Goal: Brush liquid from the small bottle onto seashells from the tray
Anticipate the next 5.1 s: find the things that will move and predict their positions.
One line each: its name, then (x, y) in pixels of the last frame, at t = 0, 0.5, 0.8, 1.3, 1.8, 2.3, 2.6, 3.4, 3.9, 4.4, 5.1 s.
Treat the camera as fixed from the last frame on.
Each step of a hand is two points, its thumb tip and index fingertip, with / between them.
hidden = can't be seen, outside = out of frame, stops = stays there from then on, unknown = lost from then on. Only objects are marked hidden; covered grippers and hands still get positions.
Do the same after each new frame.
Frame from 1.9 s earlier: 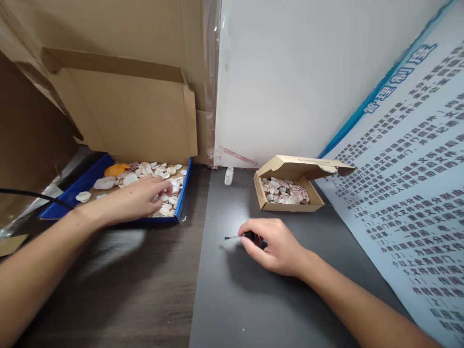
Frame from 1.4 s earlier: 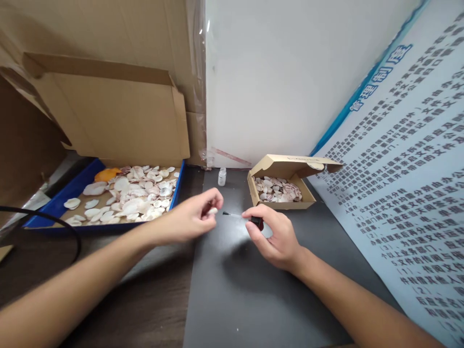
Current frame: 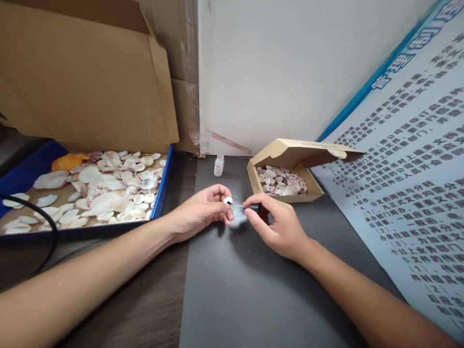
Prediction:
black-capped applicator brush: (245, 207) (249, 202) (247, 202) (252, 198) (250, 200) (246, 205) (248, 202) (248, 203) (250, 203) (248, 207) (246, 207)
left hand: (235, 209)/(230, 198) (234, 207)/(230, 198) (235, 205)/(231, 198) (236, 207)/(231, 202) (238, 203)/(231, 204) (239, 204)/(231, 204) (239, 204)/(232, 205) (231, 200)/(228, 204) stops

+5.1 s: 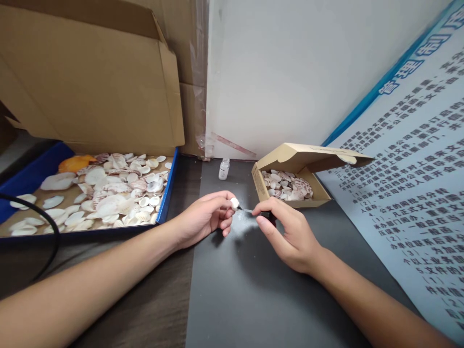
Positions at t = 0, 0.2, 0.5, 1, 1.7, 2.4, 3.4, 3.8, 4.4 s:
left hand: (236, 205)/(236, 207) (235, 203)/(234, 205) (236, 200)/(230, 206) (236, 202)/(228, 207) (235, 206)/(234, 207) (239, 211)/(235, 208) (247, 207)/(238, 208) (246, 206)/(237, 209) (243, 207)/(236, 209)

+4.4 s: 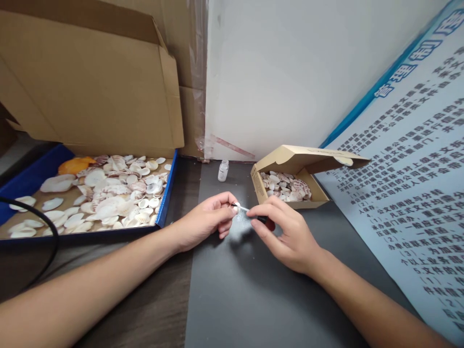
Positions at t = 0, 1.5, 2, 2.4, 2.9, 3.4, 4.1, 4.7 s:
black-capped applicator brush: (251, 213) (253, 211) (257, 207) (259, 208) (255, 211) (252, 214) (255, 210) (254, 208)

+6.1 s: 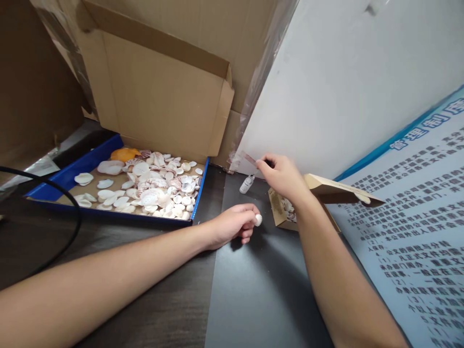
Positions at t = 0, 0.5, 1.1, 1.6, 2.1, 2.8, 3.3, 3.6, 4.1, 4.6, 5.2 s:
black-capped applicator brush: (265, 163) (259, 169) (258, 169) (256, 173) (257, 173) (255, 173) (252, 178) (251, 181) (255, 182) (263, 180) (262, 180)
small clear bottle: (246, 185) (246, 185) (246, 185) (246, 190) (245, 191) (246, 191) (245, 191) (244, 196) (248, 201) stops
left hand: (258, 224)/(256, 219) (260, 223)/(256, 220) (261, 225)/(256, 221) (262, 226)/(256, 221) (261, 227)/(257, 221) (255, 222)/(253, 222) (239, 202)/(241, 197) (248, 204)/(246, 195) (253, 206)/(244, 209) stops
right hand: (258, 162)/(259, 173) (254, 170)/(253, 177) (256, 172)/(252, 176) (258, 173)/(245, 171) (260, 171)/(247, 171) (259, 172)/(245, 172) (257, 179)/(243, 179) (256, 183)/(240, 184) (261, 184)/(246, 185) (269, 179)/(255, 182) (270, 179)/(255, 182)

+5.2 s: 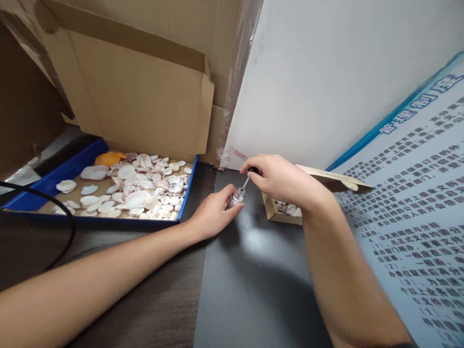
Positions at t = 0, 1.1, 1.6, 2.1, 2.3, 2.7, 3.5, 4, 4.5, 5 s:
black-capped applicator brush: (249, 175) (244, 176) (246, 173) (248, 173) (245, 170) (238, 171) (244, 173) (240, 172) (243, 169) (245, 167)
right hand: (256, 173)/(243, 177) (235, 175)/(247, 185) (237, 169)/(249, 179) (240, 169)/(248, 178) (240, 172)/(242, 173) (232, 175)/(236, 170) (240, 171)/(249, 176) (238, 176)/(237, 172) (242, 167)/(237, 168) (242, 165)/(238, 164)

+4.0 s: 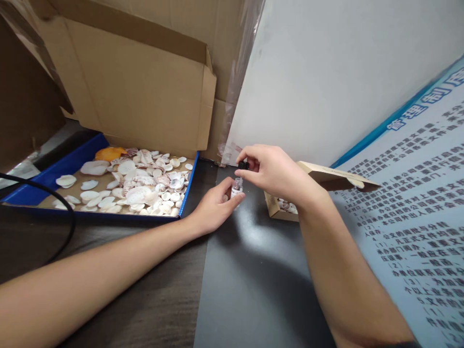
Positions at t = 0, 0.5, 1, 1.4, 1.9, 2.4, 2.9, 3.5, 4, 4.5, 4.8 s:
black-capped applicator brush: (241, 168) (245, 165) (247, 163) (245, 165) (245, 172) (243, 171) (241, 173) (247, 170) (261, 149) (283, 182) (280, 198)
small clear bottle: (236, 189) (240, 193) (240, 193) (240, 193) (236, 196) (236, 196) (233, 193) (236, 192) (242, 186) (243, 174) (243, 177)
left hand: (244, 194)/(237, 196) (246, 198)/(237, 200) (247, 199)/(238, 202) (247, 199)/(237, 201) (248, 201)/(235, 200) (247, 201)/(237, 198) (245, 196)/(239, 193) (245, 198)/(232, 196) (245, 193)/(242, 191) (248, 179)/(246, 177) (236, 195)/(235, 190)
right hand: (240, 172)/(239, 168) (243, 163)/(238, 164) (244, 160)/(239, 160) (243, 164)/(238, 163) (240, 172)/(243, 178) (238, 171)/(236, 171) (242, 177)/(240, 174) (244, 168)/(239, 169) (262, 143)/(264, 149) (287, 180)/(280, 185) (284, 193)/(278, 198)

